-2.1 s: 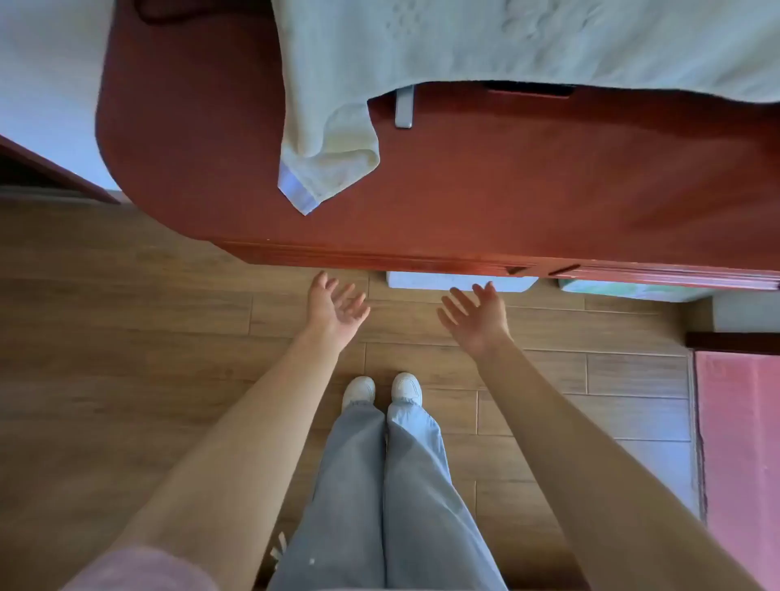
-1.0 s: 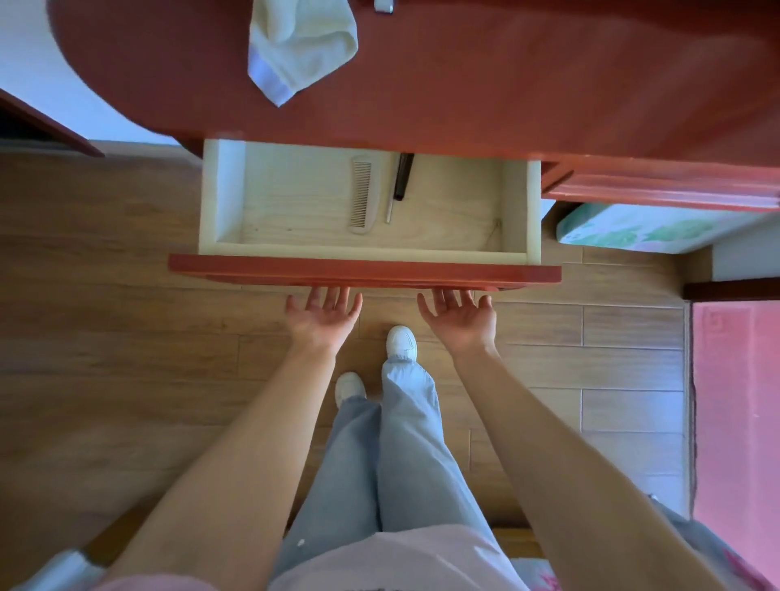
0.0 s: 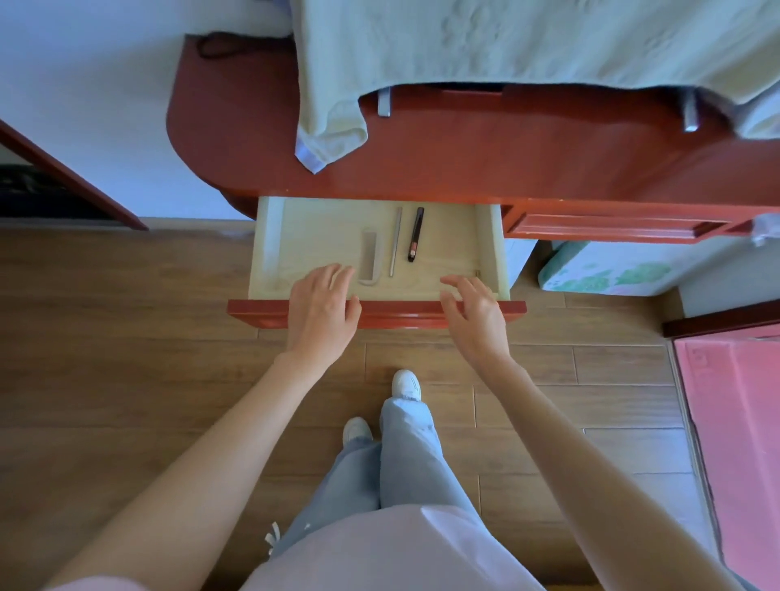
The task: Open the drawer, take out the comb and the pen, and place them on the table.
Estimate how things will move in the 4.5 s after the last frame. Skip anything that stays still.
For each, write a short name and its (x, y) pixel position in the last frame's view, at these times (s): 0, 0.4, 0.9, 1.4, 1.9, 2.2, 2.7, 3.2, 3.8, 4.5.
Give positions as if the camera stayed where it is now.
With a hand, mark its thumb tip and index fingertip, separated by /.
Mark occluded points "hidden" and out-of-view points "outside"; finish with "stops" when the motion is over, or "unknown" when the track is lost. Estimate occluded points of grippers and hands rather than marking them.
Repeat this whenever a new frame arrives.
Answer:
thin silver pen: (396, 241) (396, 241) (396, 241) (396, 242) (408, 239) (422, 235) (475, 150) (488, 143) (485, 135) (484, 143)
dark brown pen: (416, 234) (416, 234) (416, 234) (424, 230) (464, 229) (485, 217) (542, 154) (545, 144) (517, 133) (514, 139)
left hand: (350, 296)/(346, 271) (370, 265)/(364, 246) (392, 262)/(383, 246) (395, 262)/(384, 256) (392, 254)/(389, 256) (404, 253)/(404, 255) (458, 168)/(460, 170) (473, 163)/(475, 162) (476, 159)/(476, 155) (404, 240)/(394, 219)
right hand: (448, 291)/(442, 281) (426, 255)/(428, 243) (404, 239)/(421, 230) (430, 250)/(434, 246) (472, 254)/(473, 246) (490, 244)/(494, 236) (540, 183)/(545, 177) (547, 167)/(550, 163) (520, 151)/(524, 150) (466, 231)/(472, 215)

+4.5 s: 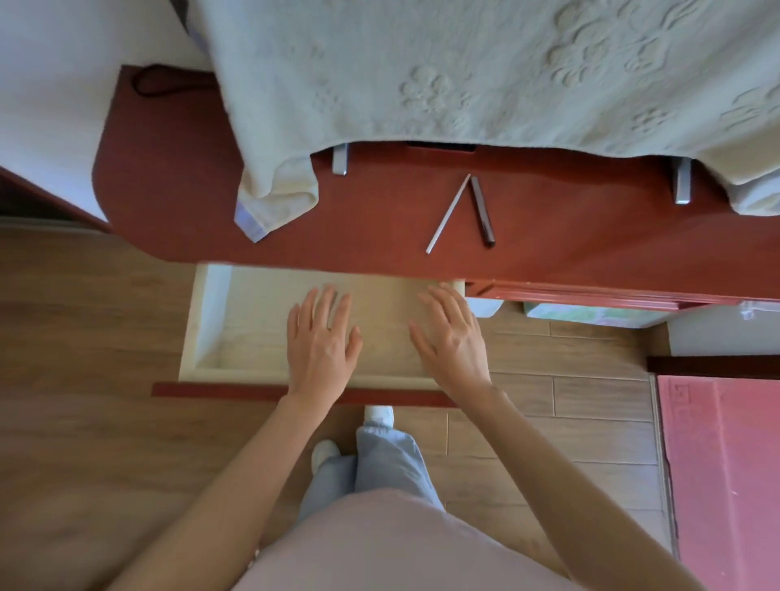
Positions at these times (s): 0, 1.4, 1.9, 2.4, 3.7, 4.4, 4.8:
red-fronted wooden drawer: (327, 344) (327, 344) (327, 344) (327, 344) (327, 344) (326, 338) (339, 307)
cream comb: hidden (320, 334) (348, 283) (379, 235) (394, 216) stops
left hand: (348, 325)/(340, 298) (299, 364)/(288, 342) (299, 366)/(292, 348) (299, 367)/(292, 349) (301, 366)/(296, 347) (317, 394)/(312, 321) (323, 338)/(319, 261)
right hand: (416, 320)/(426, 298) (339, 324)/(343, 317) (364, 297)/(362, 288) (388, 240)/(396, 220) (371, 377)/(386, 340) (411, 393)/(438, 330) (415, 338)/(452, 272)

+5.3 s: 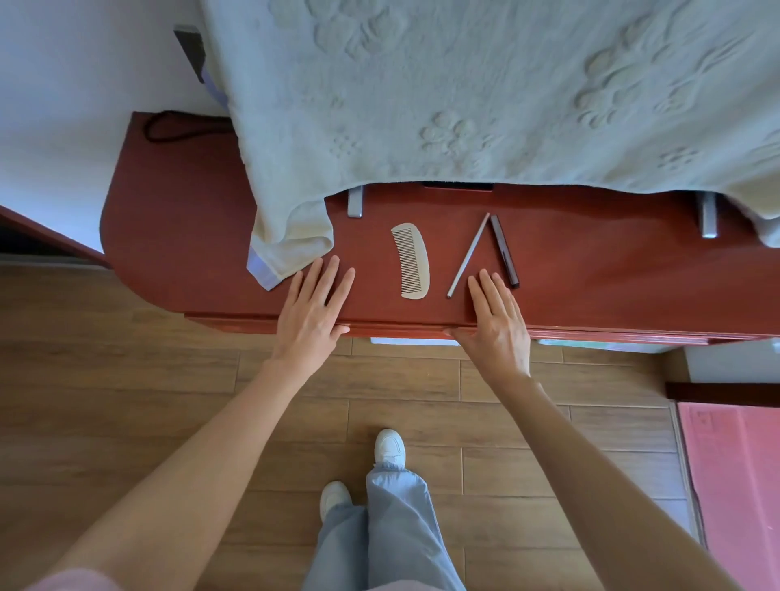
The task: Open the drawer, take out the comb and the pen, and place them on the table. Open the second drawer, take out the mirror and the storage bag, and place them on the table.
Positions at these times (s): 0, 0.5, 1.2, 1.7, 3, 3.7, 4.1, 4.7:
red-fronted wooden drawer: (634, 336) (634, 336) (634, 336) (634, 336) (597, 334) (599, 362) (606, 388) (647, 413)
left hand: (339, 333)/(344, 271) (337, 323)/(345, 271) (399, 440)/(395, 411) (536, 470)/(528, 435) (550, 335)/(554, 334) (552, 403)/(558, 388) (559, 460)/(565, 445) (699, 531)/(679, 497)
right hand: (450, 332)/(478, 281) (451, 320)/(477, 280) (524, 445)/(533, 422) (663, 484)/(671, 464) (667, 343)/(644, 337) (676, 400)/(660, 388) (686, 458)/(670, 445) outside/(750, 500)

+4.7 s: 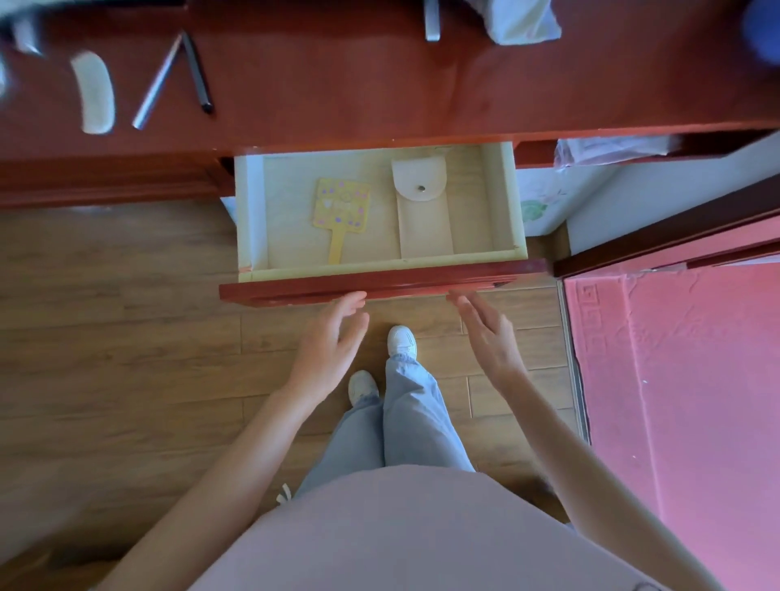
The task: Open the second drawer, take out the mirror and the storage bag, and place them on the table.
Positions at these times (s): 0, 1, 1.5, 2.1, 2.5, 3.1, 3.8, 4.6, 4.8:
yellow hand mirror: (340, 211) (340, 211) (342, 205) (354, 205) (336, 169) (280, 47) (275, 53) stops
cream snap pouch: (423, 206) (423, 206) (421, 205) (434, 203) (461, 164) (366, 73) stops
left hand: (366, 314)/(368, 294) (344, 254)/(330, 221) (335, 242)/(326, 220) (363, 227)/(353, 210) (349, 209)/(335, 173) (295, 91)/(281, 58) (278, 98)/(271, 86) (326, 190)/(312, 161) (359, 225)/(337, 203)
right hand: (459, 297)/(444, 291) (411, 230)/(425, 173) (408, 230)/(422, 167) (420, 212)/(428, 169) (449, 180)/(459, 119) (352, 83)/(376, 24) (350, 86)/(378, 21) (408, 153)/(418, 117) (426, 202)/(436, 164)

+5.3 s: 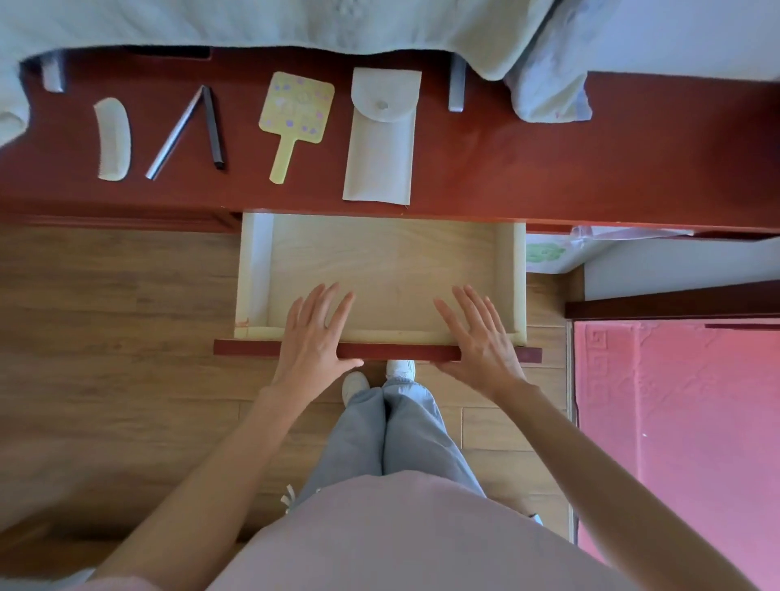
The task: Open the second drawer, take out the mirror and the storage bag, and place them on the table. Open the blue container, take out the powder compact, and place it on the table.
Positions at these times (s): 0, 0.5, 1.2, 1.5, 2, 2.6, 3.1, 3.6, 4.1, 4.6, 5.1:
red-fronted wooden drawer: (379, 299) (379, 275) (381, 239) (390, 230) (392, 229) (380, 232) (380, 232) (380, 232) hidden hidden hidden
left hand: (358, 368)/(346, 295) (358, 312)/(332, 232) (354, 248)/(333, 171) (353, 227)/(335, 156) (351, 228)/(336, 159) (346, 214)/(334, 173) (428, 297)/(431, 263) (658, 284)/(678, 240) (756, 189)/(774, 152) outside outside
right hand: (432, 364)/(441, 298) (458, 312)/(486, 235) (462, 249)/(481, 181) (461, 227)/(480, 165) (459, 227)/(478, 166) (480, 214)/(501, 181) (573, 323)/(592, 297) outside outside outside outside

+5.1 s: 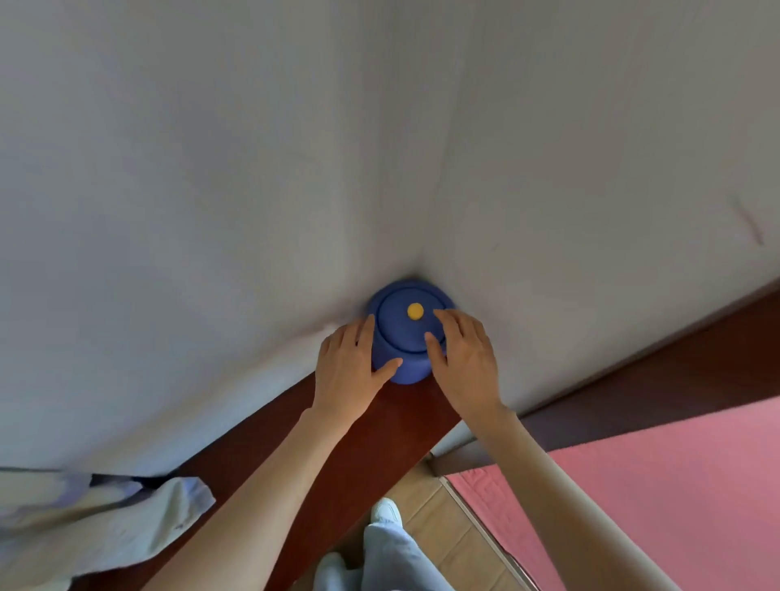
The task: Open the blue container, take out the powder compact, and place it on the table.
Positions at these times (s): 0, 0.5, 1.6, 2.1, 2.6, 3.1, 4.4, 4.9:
blue lid with yellow knob: (412, 317) (408, 318) (450, 406) stops
round white powder compact: hidden hidden (407, 330) (407, 330) (407, 330) (403, 331) (244, 524) outside
left hand: (398, 355)/(368, 324) (404, 353)/(369, 317) (402, 357)/(367, 310) (402, 356)/(368, 310) (402, 356)/(368, 312) (403, 355)/(369, 311) outside outside
right hand: (431, 335)/(441, 317) (414, 319)/(417, 306) (452, 410)/(455, 401) (447, 404)/(450, 394) (446, 348)/(446, 327) (418, 334)/(405, 317) (251, 504)/(262, 490) (170, 584)/(182, 574)

